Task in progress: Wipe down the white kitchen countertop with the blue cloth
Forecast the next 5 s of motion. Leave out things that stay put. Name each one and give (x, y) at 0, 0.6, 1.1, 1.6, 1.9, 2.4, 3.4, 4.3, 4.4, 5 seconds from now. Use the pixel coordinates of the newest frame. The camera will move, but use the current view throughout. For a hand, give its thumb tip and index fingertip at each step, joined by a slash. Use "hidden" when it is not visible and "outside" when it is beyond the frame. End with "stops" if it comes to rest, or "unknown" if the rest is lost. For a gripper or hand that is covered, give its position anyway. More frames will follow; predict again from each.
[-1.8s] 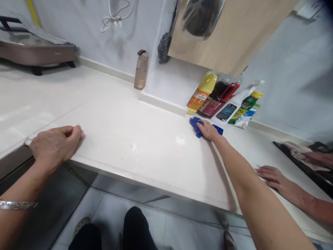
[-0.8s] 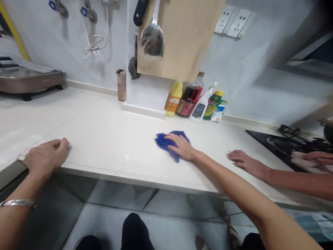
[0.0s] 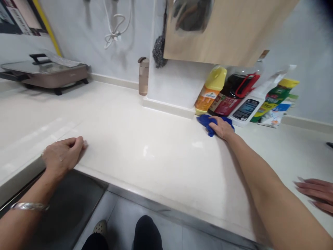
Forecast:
blue cloth: (214, 124) (219, 137) (168, 118) (125, 121) (126, 143) (151, 184) (69, 152) outside outside (6, 204)
left hand: (81, 140)/(79, 145) (86, 140)/(91, 148) (88, 141)/(93, 151) (86, 140)/(92, 148) (85, 139)/(91, 145) (69, 156)/(74, 162) outside unknown
right hand: (210, 124)/(209, 119) (207, 133)/(217, 133) (154, 115)/(164, 114) (116, 125)/(117, 118) (123, 152)/(116, 142) (149, 200)/(139, 184) (62, 169)/(50, 155) unknown

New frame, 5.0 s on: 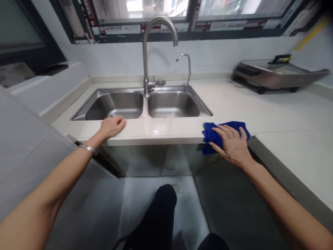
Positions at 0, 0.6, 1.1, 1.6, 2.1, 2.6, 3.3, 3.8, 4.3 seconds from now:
blue cloth: (225, 136) (157, 136) (131, 136) (203, 136) (186, 134) (162, 131) (139, 138) (89, 128) (101, 129)
left hand: (126, 121)/(123, 126) (129, 122)/(125, 128) (128, 123)/(124, 128) (120, 120)/(123, 129) (125, 123)/(126, 125) (172, 140)/(174, 124) (136, 135)/(138, 130) (89, 120)/(88, 119) (115, 120)/(108, 116)
right hand: (213, 141)/(215, 128) (145, 147)/(143, 134) (124, 146)/(118, 136) (193, 142)/(192, 129) (173, 142)/(175, 130) (155, 143)/(153, 127) unknown

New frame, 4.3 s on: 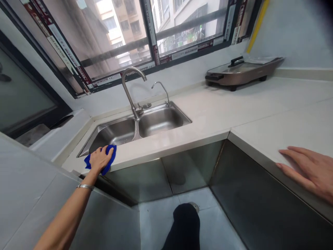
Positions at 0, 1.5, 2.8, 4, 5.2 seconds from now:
blue cloth: (102, 159) (217, 125) (219, 126) outside hidden
left hand: (112, 148)/(107, 147) (237, 125)/(234, 116) (227, 134)/(237, 122) (210, 121)/(208, 121) (205, 123)/(204, 123)
right hand: (283, 166)/(277, 154) (278, 159)/(277, 150) (279, 159)/(278, 150) (314, 151)/(323, 138) unknown

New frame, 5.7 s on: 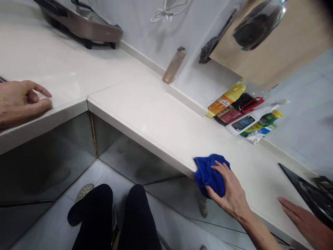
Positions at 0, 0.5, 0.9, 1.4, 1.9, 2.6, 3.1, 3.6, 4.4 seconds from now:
blue cloth: (211, 175) (159, 131) (129, 98) (136, 128) (212, 180) (244, 190) (224, 146) (175, 107) (191, 147)
right hand: (206, 184)/(210, 167) (158, 139)/(157, 122) (122, 101)/(128, 92) (133, 141)/(134, 121) (212, 193)/(216, 174) (248, 194)/(248, 182) (219, 142)/(225, 144) (169, 106)/(177, 106) (191, 154)/(193, 141)

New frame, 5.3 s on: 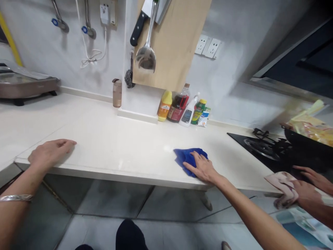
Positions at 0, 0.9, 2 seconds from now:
blue cloth: (190, 160) (171, 131) (181, 175)
right hand: (185, 163)/(189, 154) (163, 129)/(172, 128) (181, 175)/(180, 165)

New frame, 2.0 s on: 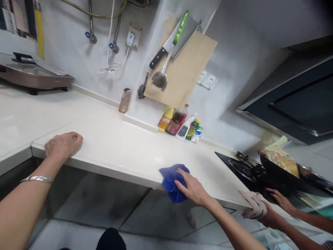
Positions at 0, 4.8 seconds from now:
right hand: (176, 182)/(174, 173) (168, 195)/(171, 178)

